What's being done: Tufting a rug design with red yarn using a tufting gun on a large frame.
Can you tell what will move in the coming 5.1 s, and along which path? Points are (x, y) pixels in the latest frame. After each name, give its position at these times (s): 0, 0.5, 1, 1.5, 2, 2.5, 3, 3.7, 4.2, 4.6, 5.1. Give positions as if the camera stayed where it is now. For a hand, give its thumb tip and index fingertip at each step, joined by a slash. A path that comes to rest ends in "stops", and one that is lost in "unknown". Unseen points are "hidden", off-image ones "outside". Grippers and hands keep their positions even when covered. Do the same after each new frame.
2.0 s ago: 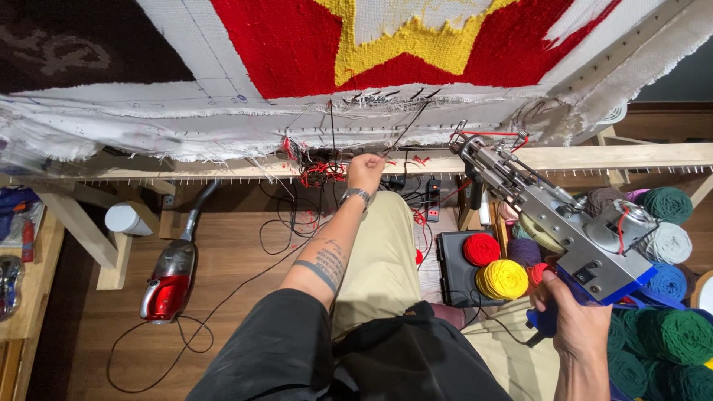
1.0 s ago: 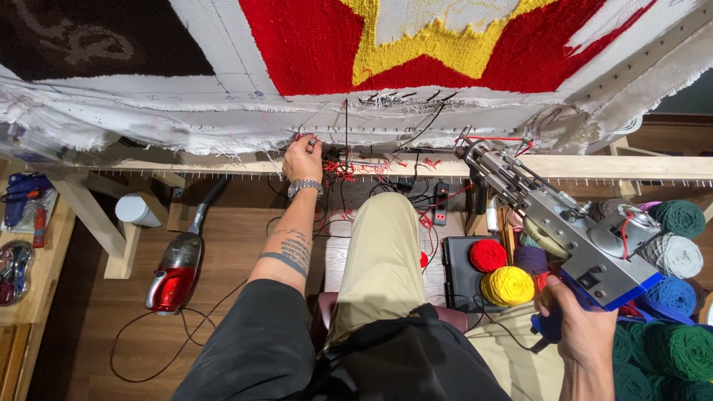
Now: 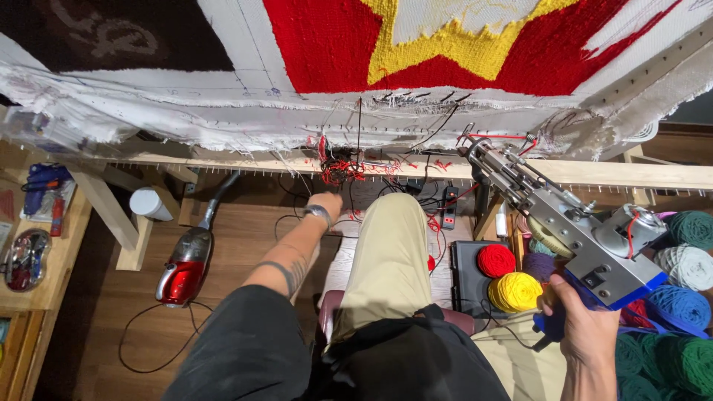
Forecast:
silver and blue tufting gun: (569, 231) (558, 227) (592, 231) (596, 238) (592, 232) (591, 223) (651, 230) outside outside outside outside
left hand: (334, 209)/(332, 206) (422, 199)/(414, 180) (487, 210)/(494, 195) (492, 222)/(500, 221) (475, 228)/(493, 222) (493, 211)/(500, 210) (541, 208)/(524, 212) (673, 118)/(655, 94) (640, 102)/(633, 83) (633, 96)/(625, 81) (625, 88)/(619, 73)
right hand: (557, 279)/(568, 269) (555, 280)/(559, 279) (599, 292)/(599, 280) (602, 305)/(611, 294) (618, 303)/(608, 304) (621, 284)/(617, 274) (650, 297)/(651, 300) outside outside outside outside

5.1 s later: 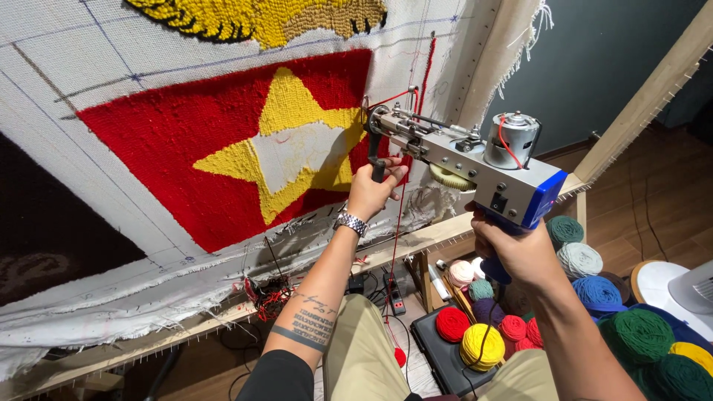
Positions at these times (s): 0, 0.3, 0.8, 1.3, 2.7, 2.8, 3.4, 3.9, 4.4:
silver and blue tufting gun: (470, 166) (454, 158) (418, 166) (425, 160) (427, 166) (427, 165) (427, 160) (429, 155) (431, 155)
left hand: (403, 173)/(399, 165) (391, 162)/(388, 157) (373, 163)/(374, 161) (364, 155)/(361, 156) (359, 155)/(355, 166) (359, 157)/(351, 155) (355, 148)/(340, 126) (361, 142)/(342, 118) (357, 144)/(351, 149)
right hand: (476, 220)/(482, 229) (454, 213)/(459, 223) (421, 207)/(427, 203) (413, 207)/(418, 223) (409, 209)/(407, 212) (410, 209)/(410, 214) (410, 204)/(408, 208) (412, 198)/(412, 213) (414, 204)/(414, 214)

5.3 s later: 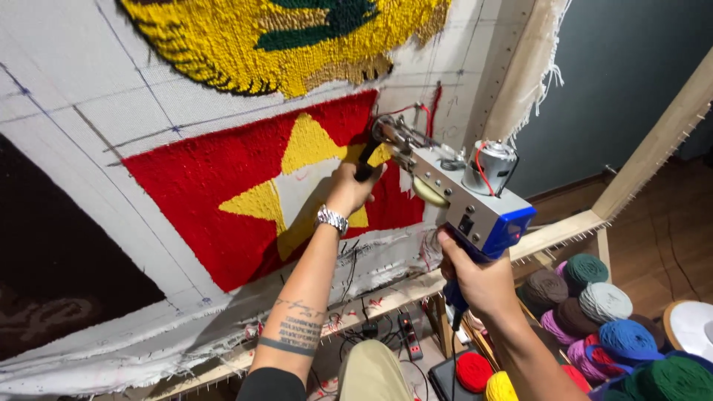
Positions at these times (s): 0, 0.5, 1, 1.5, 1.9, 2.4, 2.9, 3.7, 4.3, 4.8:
silver and blue tufting gun: (455, 186) (458, 180) (459, 169) (464, 162) (464, 159) (470, 156) (563, 177) (582, 218) (514, 220) (496, 212)
left hand: (382, 170)/(373, 178) (378, 167)/(372, 177) (378, 154)/(372, 167) (380, 149)/(370, 160) (381, 144)/(373, 158) (383, 150)/(372, 153) (465, 177)/(469, 180) (486, 221)/(479, 225) (446, 225)/(442, 215) (434, 218)/(430, 208)
right hand: (446, 233)/(449, 249) (444, 232)/(449, 248) (451, 221)/(452, 232) (453, 214)/(459, 235) (454, 210)/(459, 237) (463, 213)/(467, 227) (575, 245)/(580, 233) (597, 281)/(594, 268) (527, 270)/(536, 285) (507, 262)/(516, 276)

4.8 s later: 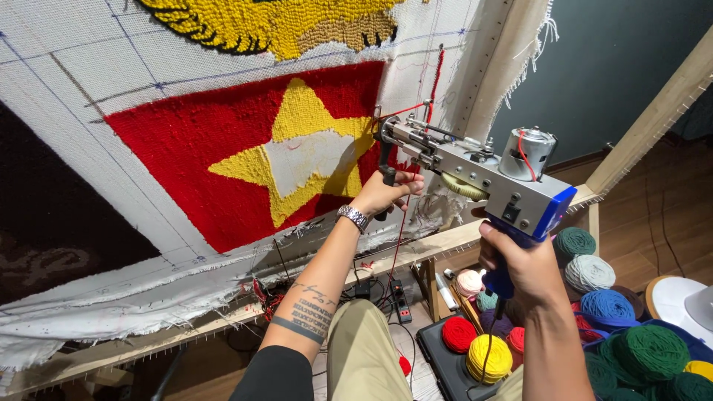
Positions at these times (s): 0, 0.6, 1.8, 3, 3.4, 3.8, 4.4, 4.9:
silver and blue tufting gun: (481, 178) (415, 172) (436, 165) (447, 149) (447, 149) (448, 136) (452, 131) (457, 124)
left hand: (422, 185)/(419, 176) (383, 162)/(376, 167) (378, 152)/(371, 163) (375, 133)/(374, 140) (371, 134)/(353, 117) (378, 124)/(374, 136) (373, 120)/(370, 132) (376, 114)/(371, 126)
right hand: (484, 225)/(490, 239) (414, 221)/(424, 223) (423, 209)/(420, 216) (430, 196)/(428, 196) (432, 195)/(430, 196) (434, 188)/(434, 188) (440, 185)/(438, 187) (443, 178)/(441, 178)

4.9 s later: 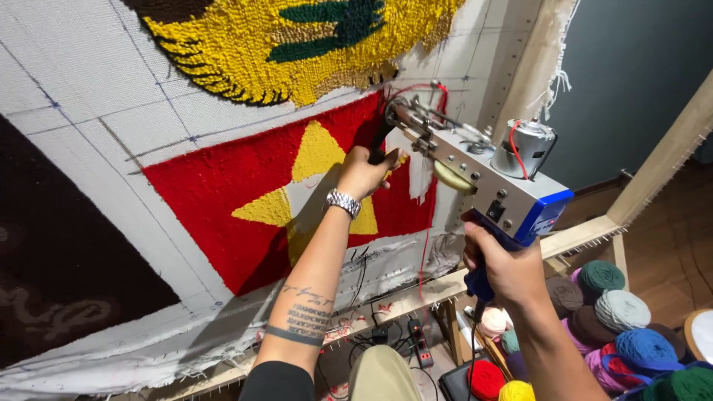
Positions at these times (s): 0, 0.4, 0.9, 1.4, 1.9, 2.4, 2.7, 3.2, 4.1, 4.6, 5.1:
silver and blue tufting gun: (478, 169) (481, 162) (510, 168) (601, 201) (583, 227) (522, 226) (512, 220) (471, 204) (459, 210) stops
left hand: (397, 158)/(391, 169) (398, 149)/(391, 160) (430, 157)/(425, 149) (496, 197)/(496, 196) (485, 231)/(478, 231) (456, 232)/(457, 226) (450, 227)/(446, 216) (413, 208)/(407, 205) (390, 200)/(383, 219) stops
right hand: (470, 223)/(468, 222) (475, 219)/(471, 218) (503, 224)/(504, 227) (609, 271)/(615, 257) (601, 294)/(602, 271) (536, 283)/(538, 269) (523, 271)/(528, 278) (478, 253)/(484, 259) (453, 255)/(448, 254) stops

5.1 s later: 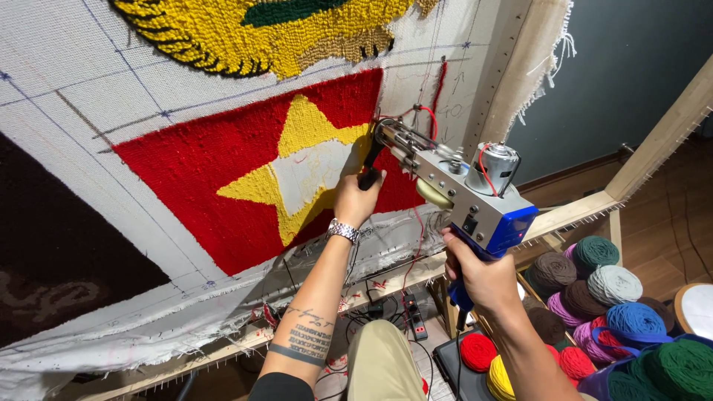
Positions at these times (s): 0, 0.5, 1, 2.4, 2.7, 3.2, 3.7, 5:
silver and blue tufting gun: (457, 186) (458, 179) (461, 178) (466, 160) (470, 158) (478, 147) (483, 143) (594, 224)
left hand: (381, 176)/(375, 196) (376, 170)/(373, 189) (379, 153)/(359, 140) (369, 155)/(367, 161) (370, 151)/(368, 157) (374, 140)/(370, 146) (378, 129)/(372, 141) (496, 225)/(491, 222)
right hand: (448, 238)/(446, 237) (449, 232)/(447, 233) (450, 234)/(446, 233) (453, 218)/(453, 218) (459, 213)/(459, 222) (464, 206)/(464, 216) (469, 201)/(469, 216) (609, 289)/(613, 270)

